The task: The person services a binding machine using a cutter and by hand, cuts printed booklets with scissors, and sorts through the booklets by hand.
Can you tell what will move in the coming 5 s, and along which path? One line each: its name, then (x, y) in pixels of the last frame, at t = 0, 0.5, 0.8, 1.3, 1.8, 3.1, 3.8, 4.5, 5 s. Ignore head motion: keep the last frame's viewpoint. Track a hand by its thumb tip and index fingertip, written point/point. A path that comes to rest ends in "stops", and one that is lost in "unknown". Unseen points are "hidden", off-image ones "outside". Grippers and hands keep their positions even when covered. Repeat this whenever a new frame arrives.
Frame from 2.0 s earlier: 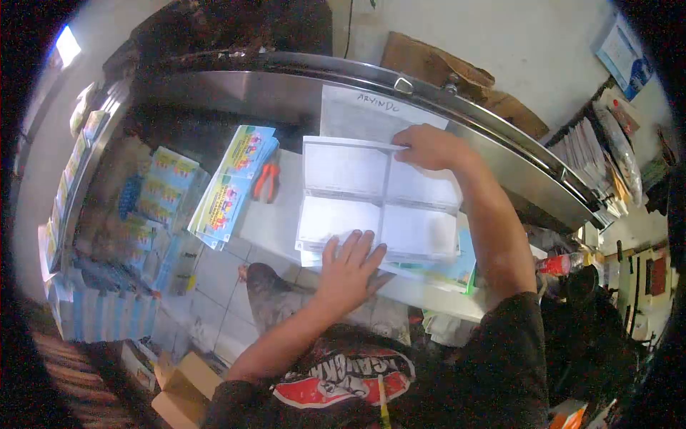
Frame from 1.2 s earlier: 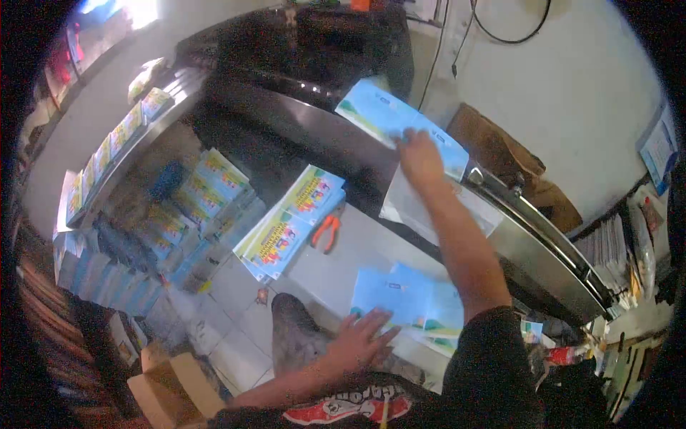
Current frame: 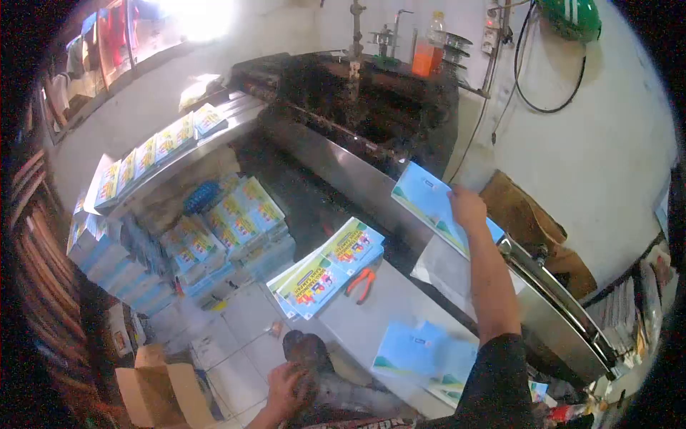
light blue booklet: (445, 210) (458, 193) (475, 182) (473, 187) (384, 330) (377, 364) (484, 144) (453, 220) (453, 220)
light blue booklet: (427, 360) (427, 360) (427, 360) (427, 360) (427, 360) (427, 360) (427, 360) (432, 369) (575, 284)
left hand: (307, 387)/(304, 372) (299, 378)/(294, 368) (287, 376)/(284, 367) (285, 377)/(281, 371) (379, 349)/(379, 328) (325, 389)/(334, 374) (316, 386)/(314, 373) (324, 389)/(325, 379) (322, 389)/(322, 381)
right hand: (454, 196)/(456, 193) (467, 173)/(469, 171) (474, 156)/(476, 155) (481, 171)/(479, 166) (411, 334)/(420, 305) (423, 374)/(427, 360) (485, 187)/(486, 171) (435, 401)/(455, 370) (596, 330)/(599, 314)

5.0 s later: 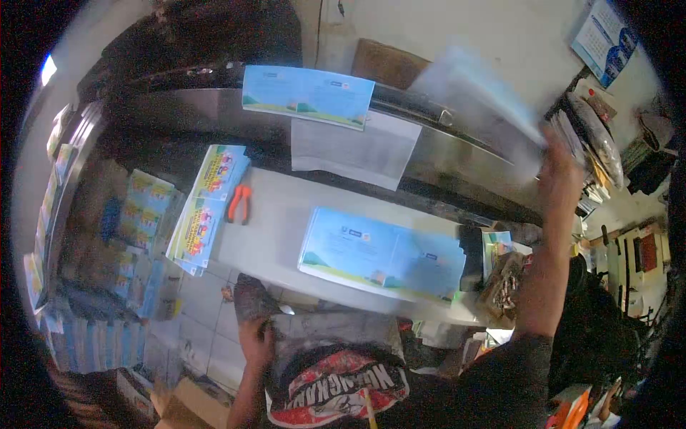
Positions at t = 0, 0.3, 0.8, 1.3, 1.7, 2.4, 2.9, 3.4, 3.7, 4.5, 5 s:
light blue booklet: (482, 105) (496, 152) (352, 103) (352, 103) (352, 103) (352, 103) (352, 103) (352, 103) (352, 103) hidden hidden
light blue booklet: (383, 255) (383, 255) (373, 252) (433, 190) (503, 148) (358, 106) stops
light blue booklet: hidden hidden hidden (380, 251) (380, 251) (363, 248) (521, 90) (475, 160) stops
light blue booklet: hidden hidden hidden hidden hidden hidden (374, 252) (374, 252) (373, 247) (494, 150) (178, 89)
right hand: (538, 149)/(533, 130) (513, 179)/(508, 167) (378, 306)/(377, 272) (488, 183)/(483, 173) (518, 174)/(517, 158) (381, 297)/(376, 267) (542, 139)/(543, 121) (439, 235)/(441, 203) (381, 299)/(374, 265) (504, 179)/(501, 159) (369, 299)/(369, 261)

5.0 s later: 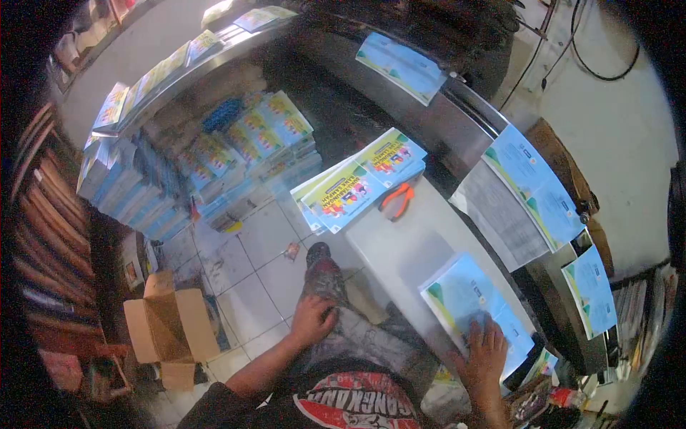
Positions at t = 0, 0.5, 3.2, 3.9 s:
light blue booklet: (477, 314) (537, 299) (516, 167) (516, 167)
left hand: (333, 315)/(332, 305) (331, 313)/(330, 304) (314, 293)/(310, 277) (304, 282)/(300, 269)
right hand: (458, 352)/(482, 323) (572, 317)/(575, 307) (368, 319)/(358, 318) (375, 296)/(367, 294)

